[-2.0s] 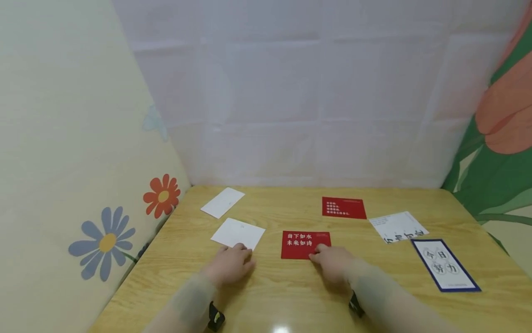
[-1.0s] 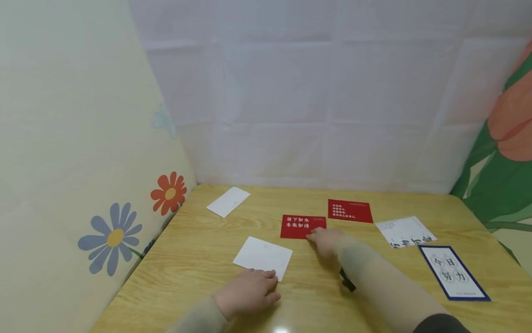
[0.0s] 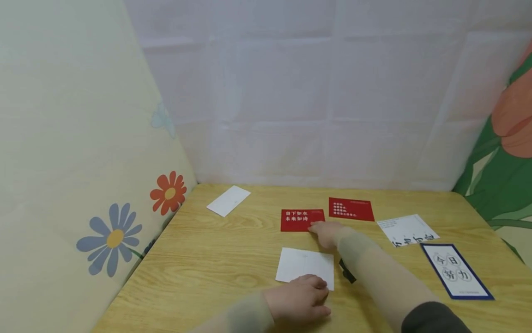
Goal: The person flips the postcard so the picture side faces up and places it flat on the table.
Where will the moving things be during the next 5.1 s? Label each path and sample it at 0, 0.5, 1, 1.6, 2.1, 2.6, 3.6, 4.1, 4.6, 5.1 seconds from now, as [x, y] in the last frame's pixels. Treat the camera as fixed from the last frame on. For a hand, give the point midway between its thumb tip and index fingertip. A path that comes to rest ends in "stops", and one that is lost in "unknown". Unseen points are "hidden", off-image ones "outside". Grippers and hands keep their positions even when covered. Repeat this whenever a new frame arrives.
blue postcard with white back: [306, 268] [319, 273] [319, 273] [319, 273] [319, 273] [321, 273] [320, 276] [320, 276] [320, 275] [319, 267]
left hand: [311, 300] [329, 306] [328, 306] [329, 305] [327, 305] [303, 285] [286, 266] [284, 264] [281, 258] [280, 249]
right hand: [296, 231] [294, 231] [300, 232] [310, 251] [320, 262] [319, 261] [319, 263] [318, 262] [321, 258] [323, 250]

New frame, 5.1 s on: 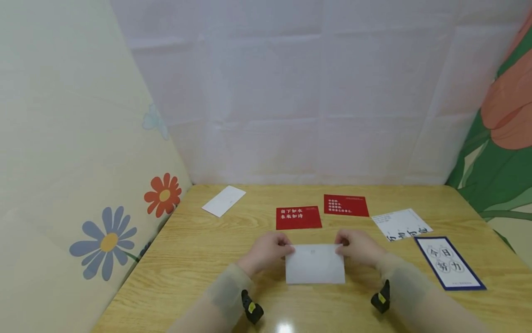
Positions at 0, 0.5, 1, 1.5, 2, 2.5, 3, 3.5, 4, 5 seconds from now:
blue postcard with white back: [315, 264] [313, 249] [312, 247] [313, 256] [312, 261] [312, 264] [313, 265] [315, 270] [319, 271] [327, 268]
left hand: [275, 248] [274, 242] [274, 248] [273, 260] [275, 272] [275, 278] [274, 278] [272, 278] [272, 271] [215, 224]
right hand: [318, 247] [318, 241] [318, 246] [320, 262] [321, 272] [322, 277] [321, 279] [313, 281] [312, 285] [321, 282]

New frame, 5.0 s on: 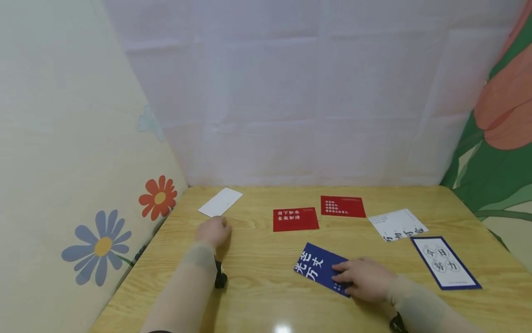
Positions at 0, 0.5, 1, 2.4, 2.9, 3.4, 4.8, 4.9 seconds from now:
blue postcard with white back: [324, 269] [328, 268] [327, 268] [353, 245] [356, 242] stops
green postcard with white back: [220, 203] [220, 202] [219, 204] [215, 217] [213, 228] [217, 242] [289, 271] [292, 274]
left hand: [212, 226] [210, 218] [209, 220] [206, 236] [204, 248] [203, 266] [254, 298] [257, 299]
right hand: [319, 284] [321, 283] [321, 283] [334, 263] [335, 259] [333, 258] stops

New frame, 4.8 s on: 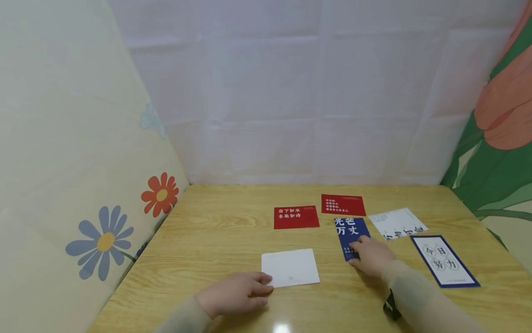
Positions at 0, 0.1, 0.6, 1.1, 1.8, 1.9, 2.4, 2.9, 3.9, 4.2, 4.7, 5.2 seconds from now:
green postcard with white back: [290, 267] [293, 270] [306, 277] stops
left hand: [255, 294] [258, 295] [269, 300] [269, 300] [268, 267] [269, 266] [270, 267] [270, 267] [269, 267] [271, 267] [270, 265] [270, 259]
right hand: [331, 254] [331, 253] [320, 254] [307, 266] [307, 267] [307, 267] [307, 267] [308, 267] [307, 267] [307, 267] [308, 264] [310, 260]

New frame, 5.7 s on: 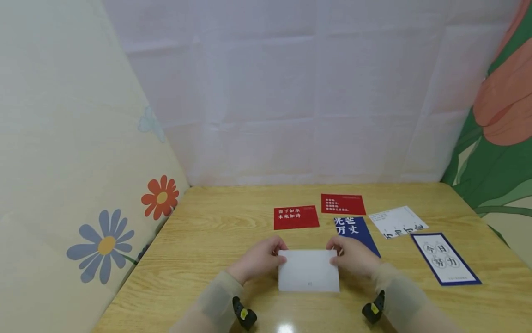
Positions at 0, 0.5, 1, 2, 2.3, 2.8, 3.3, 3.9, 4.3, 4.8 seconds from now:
green postcard with white back: [308, 270] [307, 263] [305, 254] [304, 260] [304, 263] [303, 265] [303, 268] [302, 274] stops
left hand: [269, 254] [267, 247] [265, 244] [262, 259] [262, 264] [262, 272] [264, 280] [271, 293] [281, 302] [281, 284]
right hand: [310, 254] [309, 247] [307, 243] [311, 259] [311, 263] [310, 272] [309, 280] [312, 280] [307, 276] [307, 275]

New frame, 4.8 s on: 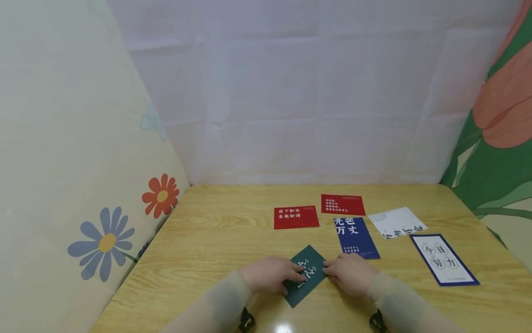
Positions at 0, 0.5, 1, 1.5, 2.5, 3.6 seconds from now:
green postcard with white back: [303, 276] [301, 275] [281, 271] [250, 261] [246, 230] hidden
left hand: [281, 283] [279, 285] [261, 283] [234, 272] [233, 238] unknown
right hand: [307, 274] [318, 263] [332, 259] unknown

